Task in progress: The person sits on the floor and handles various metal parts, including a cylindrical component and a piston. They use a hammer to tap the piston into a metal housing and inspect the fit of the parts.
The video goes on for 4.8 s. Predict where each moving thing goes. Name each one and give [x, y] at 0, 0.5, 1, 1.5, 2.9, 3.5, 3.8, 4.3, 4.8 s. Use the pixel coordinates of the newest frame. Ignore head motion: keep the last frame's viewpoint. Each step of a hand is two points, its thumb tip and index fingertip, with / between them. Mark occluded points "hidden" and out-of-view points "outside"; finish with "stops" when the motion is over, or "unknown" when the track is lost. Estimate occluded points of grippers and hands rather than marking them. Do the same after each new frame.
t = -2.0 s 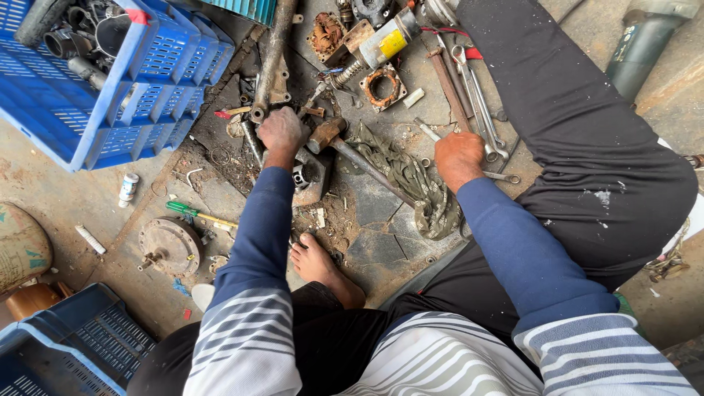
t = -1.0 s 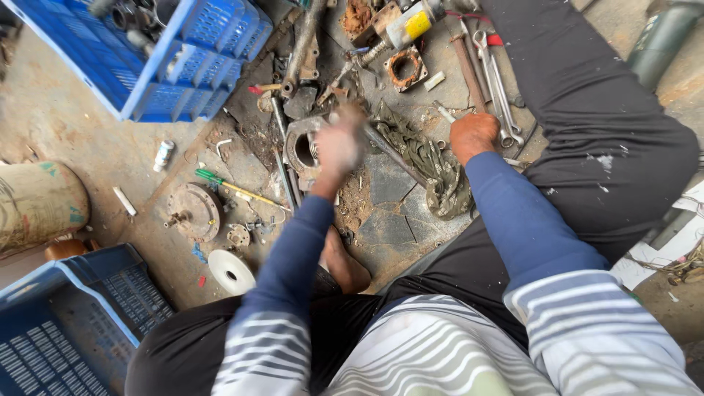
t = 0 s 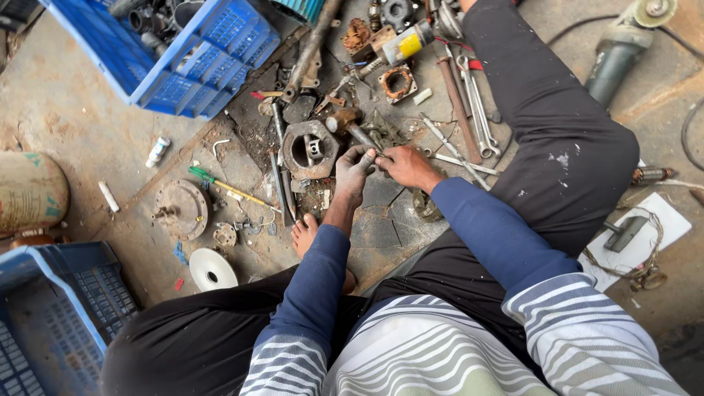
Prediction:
hammer with metal handle: [366, 139] [369, 143] [369, 144] [370, 142] [329, 161] [332, 157] [325, 160] [328, 163] [334, 143]
short cylindrical steel pin: [368, 157] [301, 151] [307, 151] [310, 151] hidden hidden hidden hidden hidden
left hand: [370, 149]/[370, 148] [303, 152]/[301, 147] [310, 152]/[306, 145] [313, 152]/[308, 144] [313, 151]/[308, 144] [317, 152]/[302, 140] [321, 155]/[302, 141] [323, 153]/[306, 143] [318, 153]/[298, 140]
right hand: [379, 162]/[387, 163] [401, 178]/[404, 170] [398, 180]/[406, 169] [401, 177]/[409, 172] [352, 192]/[339, 161] [355, 190]/[343, 161] [353, 190]/[338, 162] [358, 189]/[343, 163] [358, 180]/[349, 148]

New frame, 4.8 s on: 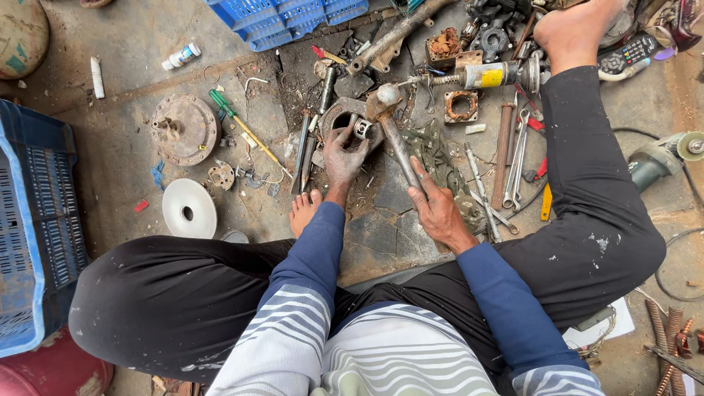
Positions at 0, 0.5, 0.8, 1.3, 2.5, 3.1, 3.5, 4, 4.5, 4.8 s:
hammer with metal handle: [399, 145] [388, 152] [390, 153] [387, 153] [434, 140] [432, 150] [430, 152] [436, 162] stops
small aluminium piston: [362, 129] [356, 132] [355, 134] [351, 136] [342, 109] [376, 87] [407, 93] [434, 111] [597, 167] outside
left hand: [366, 142]/[352, 121] [365, 143]/[351, 124] [364, 145]/[350, 126] [366, 145]/[350, 130] [333, 117]/[339, 109] [362, 102]/[372, 78] [399, 118]/[401, 72] [445, 146]/[444, 91] [456, 67]/[443, 58] [412, 134]/[415, 113]
right hand: [410, 191]/[415, 158] [400, 195]/[401, 162] [402, 192]/[402, 162] [397, 194]/[396, 163] [433, 176]/[447, 156] [433, 185]/[443, 156] [432, 189]/[447, 162] [431, 150]/[468, 117] [577, 184]/[636, 156] outside

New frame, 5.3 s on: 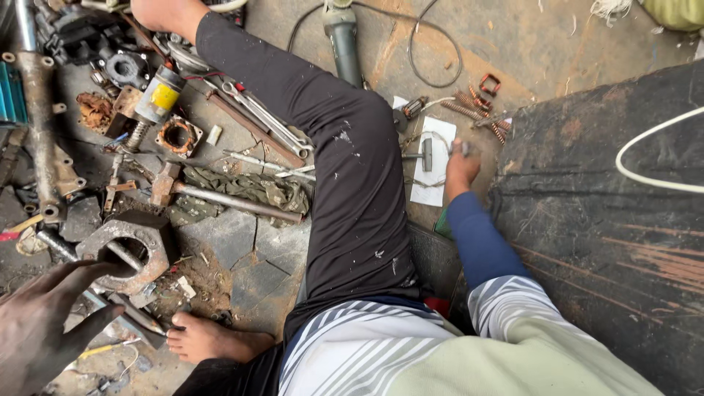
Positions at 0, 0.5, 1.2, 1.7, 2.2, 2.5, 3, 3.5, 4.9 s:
small aluminium piston: [463, 148] [445, 157] [445, 158] [446, 159] [448, 159] [445, 159] [448, 157] [451, 158] outside
left hand: [124, 307]/[111, 268] [113, 316]/[99, 274] [115, 319]/[99, 277] [111, 320]/[97, 277] [110, 318]/[96, 277] [108, 320]/[93, 279] [110, 323]/[94, 283] [111, 325]/[93, 285] [61, 360]/[40, 344]
right hand: [453, 143]/[460, 142] [448, 153]/[447, 152] [447, 155]/[450, 152] [443, 159]/[455, 151] [445, 158]/[454, 153] [443, 160]/[453, 155] [444, 160]/[456, 144] [440, 157]/[454, 149] outside

